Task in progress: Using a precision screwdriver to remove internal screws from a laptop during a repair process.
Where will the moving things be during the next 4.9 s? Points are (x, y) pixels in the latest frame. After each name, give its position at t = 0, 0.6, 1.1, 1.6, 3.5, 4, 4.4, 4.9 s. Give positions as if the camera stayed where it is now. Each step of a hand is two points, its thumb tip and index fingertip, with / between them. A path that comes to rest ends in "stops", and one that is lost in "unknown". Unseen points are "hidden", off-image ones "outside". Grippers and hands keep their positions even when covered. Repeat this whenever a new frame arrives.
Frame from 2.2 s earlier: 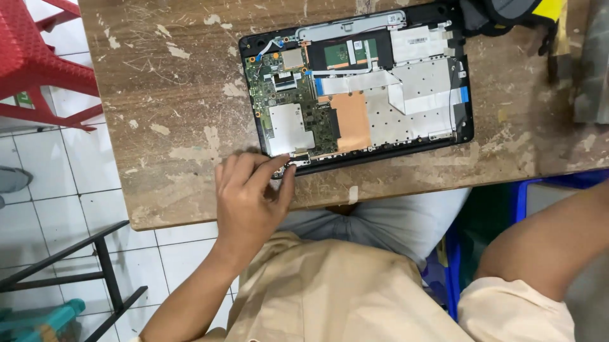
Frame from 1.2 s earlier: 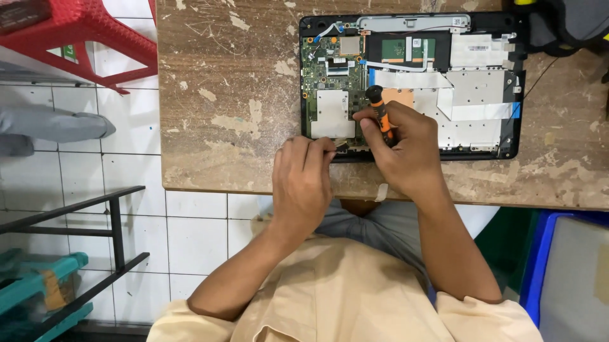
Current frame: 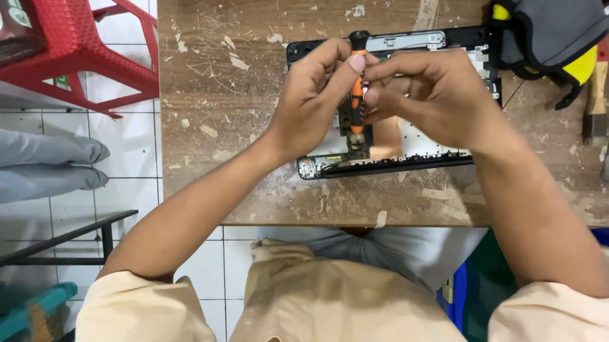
orange and black precision screwdriver: (357, 95) (335, 57) (331, 66) (331, 62) (333, 60) (336, 63) (335, 65) (337, 59)
left hand: (358, 57)/(362, 76) (324, 38)/(332, 48) (328, 44)/(327, 58) (326, 40)/(327, 53) (334, 39)/(317, 66) (337, 43)/(315, 68) (338, 46)/(320, 67) (336, 47)/(331, 65)
right hand: (370, 93)/(366, 84) outside unknown

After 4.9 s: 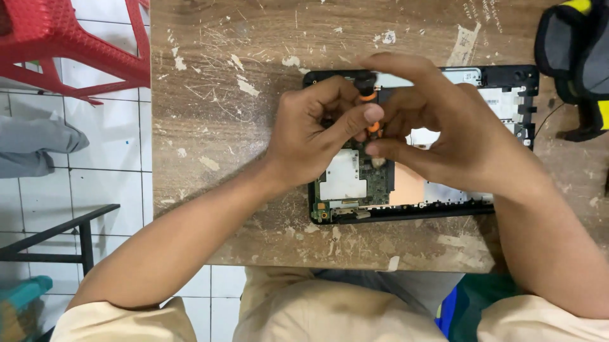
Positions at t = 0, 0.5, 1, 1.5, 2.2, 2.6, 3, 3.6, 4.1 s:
orange and black precision screwdriver: (371, 116) (455, 125) (492, 86) (451, 82) (445, 104) (444, 105) (436, 113) (418, 120) (438, 117)
opened laptop with exposed motherboard: (421, 143) (422, 143) (419, 143) (434, 154) stops
left hand: (375, 108)/(363, 120) (383, 137)/(383, 121) (366, 118)/(357, 95) (353, 127)/(367, 79) (367, 145)/(375, 110) (375, 145)/(373, 116) (367, 124)/(375, 114) (381, 129)/(393, 93) (457, 132)/(482, 81)
right hand: (371, 153)/(368, 60) (420, 140)/(496, 88) (436, 109)/(547, 53) (423, 93)/(520, 42) (414, 117)/(498, 80) (411, 124)/(489, 87) (403, 131)/(481, 102) (397, 135)/(448, 108) (408, 119)/(467, 97)

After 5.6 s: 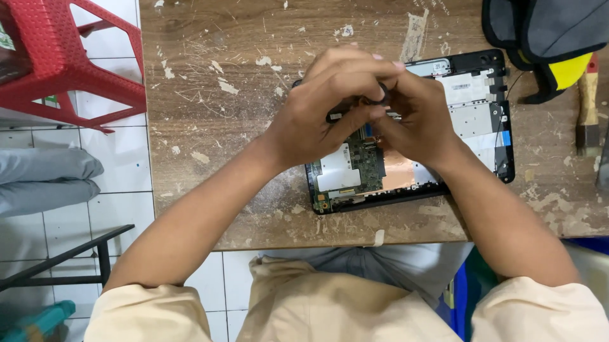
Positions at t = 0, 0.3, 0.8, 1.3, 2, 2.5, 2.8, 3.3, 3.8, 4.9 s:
orange and black precision screwdriver: (377, 100) (365, 100) (367, 101) (374, 97) (363, 100) (366, 101) (364, 104) (367, 98) (379, 102) (377, 91)
left hand: (378, 107)/(378, 95) (381, 111)/(369, 98) (377, 106)/(374, 96) (375, 105)/(382, 93) (376, 103)/(365, 91) (368, 110)/(372, 101) (380, 112)/(369, 102) (373, 107)/(377, 94) (380, 105)/(380, 100) (371, 97)/(387, 90)
right hand: (369, 104)/(374, 100) (360, 109)/(358, 93) (365, 107)/(359, 102) (374, 107)/(362, 99) (358, 106)/(354, 95) (369, 110)/(359, 100) (361, 109)/(360, 102) (370, 110)/(362, 97) (368, 109)/(365, 102) (365, 98)/(369, 96)

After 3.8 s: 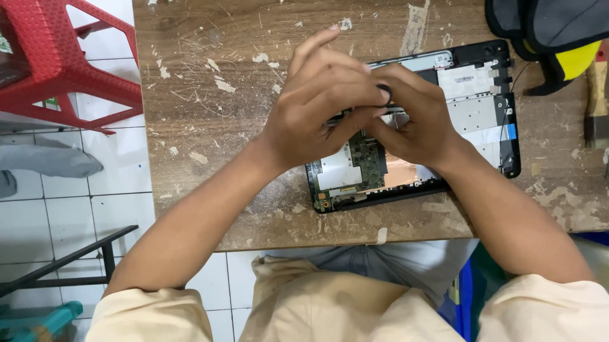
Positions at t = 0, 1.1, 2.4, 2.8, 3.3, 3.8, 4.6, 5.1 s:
orange and black precision screwdriver: (380, 98) (377, 87) (374, 82) (368, 84) (368, 93) (366, 94) (364, 90) (377, 88)
left hand: (380, 102)/(380, 97) (371, 93)/(387, 85) (375, 97)/(385, 76) (375, 97)/(379, 73) (383, 105)/(379, 90) (383, 109)/(374, 90) (379, 106)/(375, 84) (378, 99)/(385, 83)
right hand: (368, 106)/(365, 98) (365, 94)/(368, 92) (369, 106)/(360, 78) (367, 104)/(361, 80) (359, 111)/(358, 92) (363, 107)/(362, 94) (362, 106)/(355, 88) (364, 110)/(359, 87)

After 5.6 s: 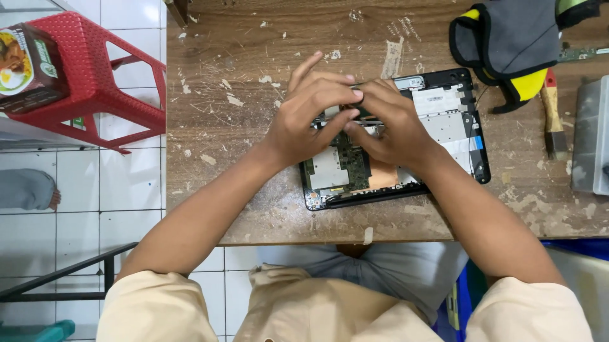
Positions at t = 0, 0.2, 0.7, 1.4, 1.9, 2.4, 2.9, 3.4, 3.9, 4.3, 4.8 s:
orange and black precision screwdriver: (352, 103) (349, 105) (351, 99) (345, 100) (352, 100) (348, 104) (356, 96) (404, 61) (406, 64) (396, 68) (394, 71)
left hand: (357, 108)/(356, 96) (362, 117)/(356, 100) (359, 112)/(363, 93) (358, 111)/(352, 95) (355, 108)/(358, 99) (359, 114)/(354, 97) (356, 113)/(364, 82) (357, 112)/(350, 103) (359, 111)/(352, 111) (360, 113)/(352, 107) (355, 109)/(358, 94)
right hand: (343, 117)/(343, 107) (348, 113)/(345, 105) (346, 114)/(336, 96) (346, 115)/(340, 100) (346, 116)/(345, 101) (347, 113)/(342, 101) (350, 110)/(344, 89) (394, 68)/(394, 60) (396, 63)/(398, 65) (380, 73)/(388, 78) (377, 77)/(387, 81)

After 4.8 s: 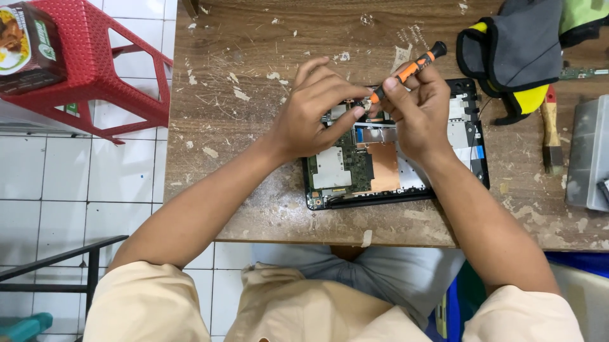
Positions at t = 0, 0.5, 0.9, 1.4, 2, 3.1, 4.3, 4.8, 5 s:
orange and black precision screwdriver: (403, 76) (402, 79) (395, 84) (326, 70) (318, 73) (317, 76) (312, 70) (312, 75) (306, 78)
opened laptop with exposed motherboard: (393, 144) (393, 144) (393, 144) (385, 144) (383, 143) (375, 137) stops
left hand: (363, 110)/(367, 96) (367, 114)/(368, 102) (310, 83)/(315, 80) (290, 107)/(296, 100) (296, 114)/(297, 97) (323, 73)/(316, 63) (320, 73)/(319, 62) (325, 75)/(324, 68) (317, 76)/(318, 62)
right hand: (386, 81)/(396, 85) (383, 85)/(397, 76) (374, 90)/(437, 36) (316, 83)/(339, 23) (307, 89)/(326, 35) (298, 95)/(307, 82) (298, 101)/(292, 80) (303, 101)/(300, 81) (310, 98)/(304, 89)

